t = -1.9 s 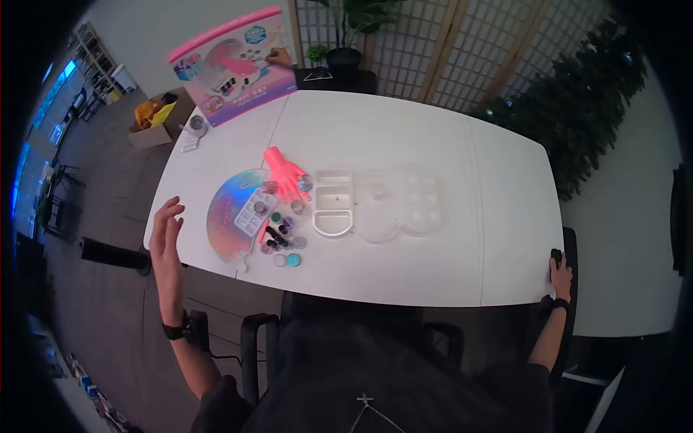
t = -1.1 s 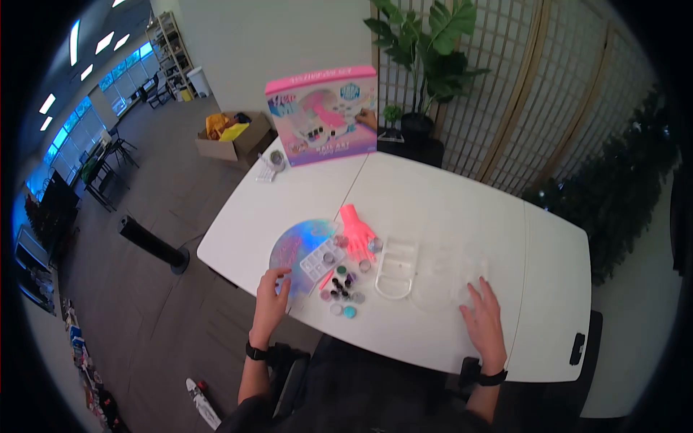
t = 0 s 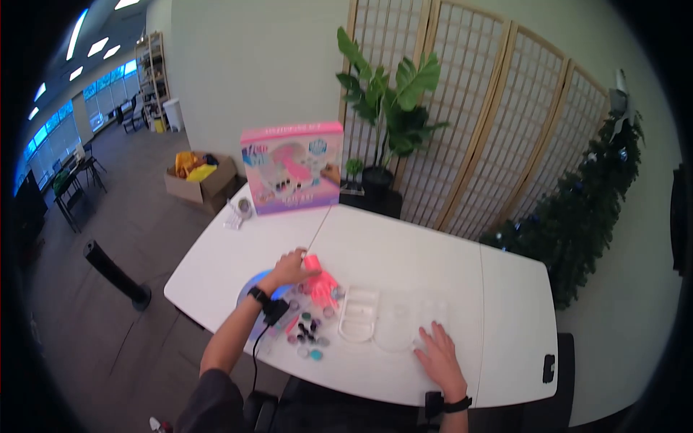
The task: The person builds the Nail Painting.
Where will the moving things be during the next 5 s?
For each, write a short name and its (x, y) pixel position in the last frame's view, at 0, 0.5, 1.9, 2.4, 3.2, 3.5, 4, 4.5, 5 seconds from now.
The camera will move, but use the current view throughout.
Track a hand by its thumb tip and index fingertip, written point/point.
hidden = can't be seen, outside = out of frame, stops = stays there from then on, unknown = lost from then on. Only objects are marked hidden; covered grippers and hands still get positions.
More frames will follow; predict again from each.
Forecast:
pink practice hand: (321, 283) (321, 281) (407, 312) (399, 315) stops
left hand: (318, 271)/(304, 247) (320, 271)/(307, 251) (404, 296)/(394, 274) (401, 303)/(391, 285) (400, 306)/(390, 296) (397, 308)/(389, 296) (248, 303)/(239, 290) (265, 322)/(233, 285) (238, 298)/(231, 281)
right hand: (416, 349)/(422, 326) (417, 350)/(423, 329) (415, 315)/(410, 306) (408, 317)/(411, 303) (405, 322)/(406, 308) (404, 321)/(406, 308) (398, 325)/(405, 308) stops

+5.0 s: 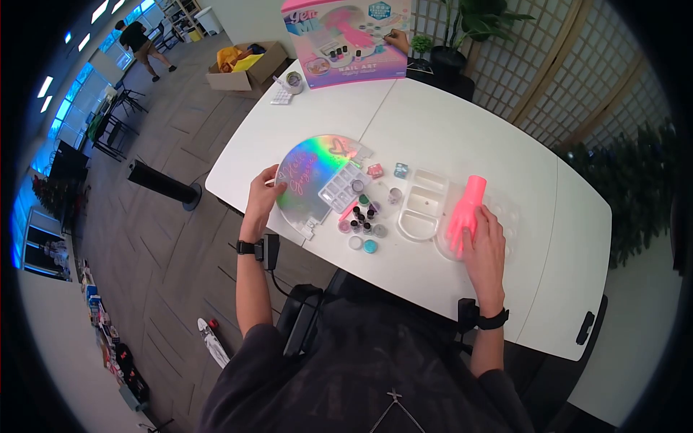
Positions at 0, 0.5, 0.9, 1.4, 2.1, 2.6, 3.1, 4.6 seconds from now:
holographic semicircular panel: (313, 176) (289, 154) (344, 109) (473, 140) (485, 160) (478, 167) (478, 173) (475, 173)
left hand: (285, 180)/(279, 162) (256, 155)/(255, 137) (295, 106)/(298, 85) (445, 117)/(458, 103) (451, 138)/(452, 134) (444, 146)/(446, 143) (443, 156)/(439, 154) (332, 193)/(335, 185)
right hand: (467, 227)/(478, 206) (466, 226)/(475, 203) (466, 228)/(471, 206) (531, 188)/(540, 167) (536, 177)/(534, 175) (526, 183)/(525, 179) (523, 191)/(522, 187) (452, 268)/(456, 266)

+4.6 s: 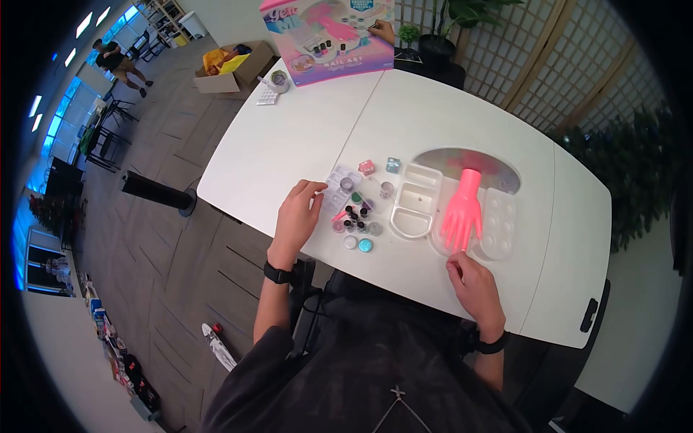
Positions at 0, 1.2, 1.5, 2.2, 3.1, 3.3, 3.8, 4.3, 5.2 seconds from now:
thin pink nail tool: (340, 215) (342, 211) (337, 194) (428, 180) (429, 180) (423, 178) stops
clear compartment case of nails: (340, 187) (340, 187) (340, 187) hidden hidden hidden (339, 183) (340, 157) (433, 161)
left hand: (323, 194)/(325, 185) (340, 211)/(338, 205) (329, 194)/(329, 186) (425, 174)/(414, 171) (409, 177)/(420, 177) (397, 159)/(406, 158) (332, 204)/(330, 157) (314, 174)/(337, 139) (413, 152)/(414, 144)
right hand: (450, 264)/(454, 262) (449, 268)/(450, 265) (455, 265)/(455, 263) (463, 262)/(463, 259) (470, 262)/(469, 258) (472, 261)/(471, 257) (450, 262)/(452, 259) (460, 249)/(462, 247) (452, 163)/(453, 158)

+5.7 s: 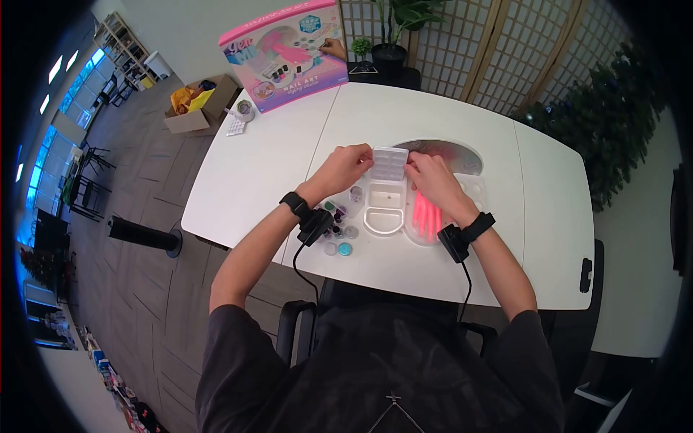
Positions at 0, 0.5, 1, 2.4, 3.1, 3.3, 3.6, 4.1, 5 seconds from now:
small blue nail packet: (358, 170) (358, 170) (359, 170) (392, 240) (388, 255) stops
left hand: (371, 160)/(369, 158) (339, 159)/(344, 156) (355, 172)/(347, 170) (385, 262)/(386, 244) (385, 263)/(387, 256) (390, 262)/(389, 261) (393, 260)/(391, 258) (389, 256)/(384, 259) (383, 247)/(394, 254)
right hand: (407, 162)/(411, 165) (422, 169)/(424, 162) (432, 226)/(432, 215) (397, 246)/(395, 247) (393, 260)/(392, 259) (398, 257)/(396, 255) (401, 254)/(399, 255) (394, 265)/(397, 264) (395, 261)/(401, 253)

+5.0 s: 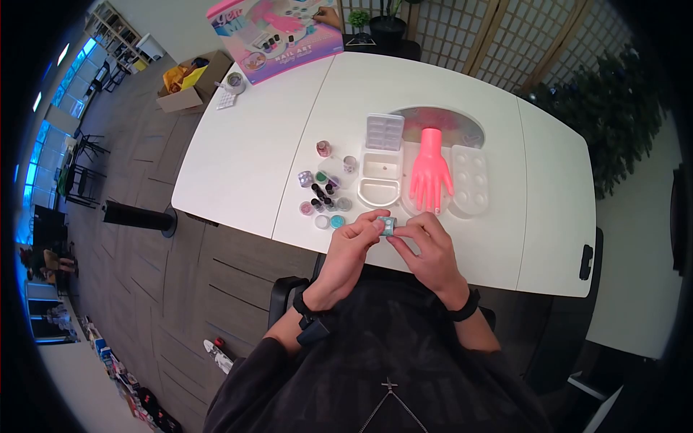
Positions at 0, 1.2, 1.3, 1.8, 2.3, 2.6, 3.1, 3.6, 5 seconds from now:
left hand: (377, 220)/(389, 228) (390, 232)/(388, 230) (389, 232)/(388, 230) (393, 238)/(396, 230) (388, 230)/(391, 224) (383, 224)/(389, 224) (379, 217)/(387, 218) (380, 223)/(389, 222) (384, 224)/(384, 224)
right hand: (390, 236)/(396, 227) (399, 228)/(405, 214) (398, 232)/(401, 214) (399, 229)/(394, 215) (390, 237)/(396, 220) (393, 230)/(396, 218) (391, 236)/(391, 224) (390, 228)/(398, 221) (393, 222)/(393, 223)

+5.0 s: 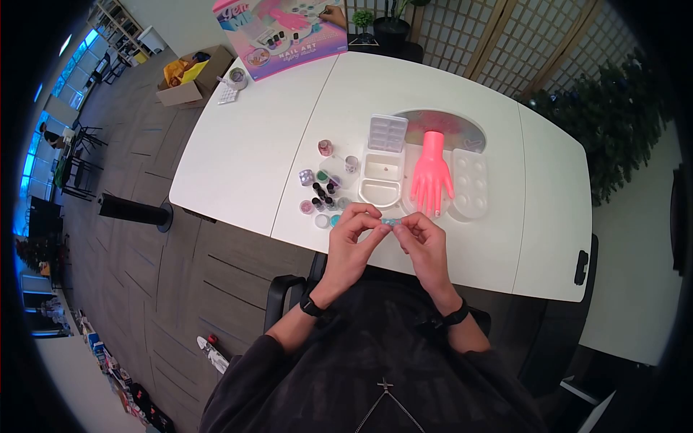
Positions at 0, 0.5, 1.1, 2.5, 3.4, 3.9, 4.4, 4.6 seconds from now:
small blue nail packet: (390, 222) (385, 209) (376, 168) stops
small pink nail packet: (325, 147) (325, 147) (325, 147) (325, 148) (354, 178) (383, 203) (384, 210) (384, 212)
left hand: (385, 226)/(385, 226) (377, 205)/(383, 215) (384, 228)/(389, 211) (302, 150)/(314, 144) (342, 183)/(335, 180) (375, 209)/(369, 208) (374, 219)/(372, 212) (375, 217)/(370, 214)
right hand: (395, 223)/(394, 225) (391, 217)/(392, 207) (379, 168)/(384, 160) (382, 162)/(386, 161) (370, 197)/(367, 185) (384, 210)/(387, 207) (382, 219)/(390, 216) (383, 225)/(390, 220)

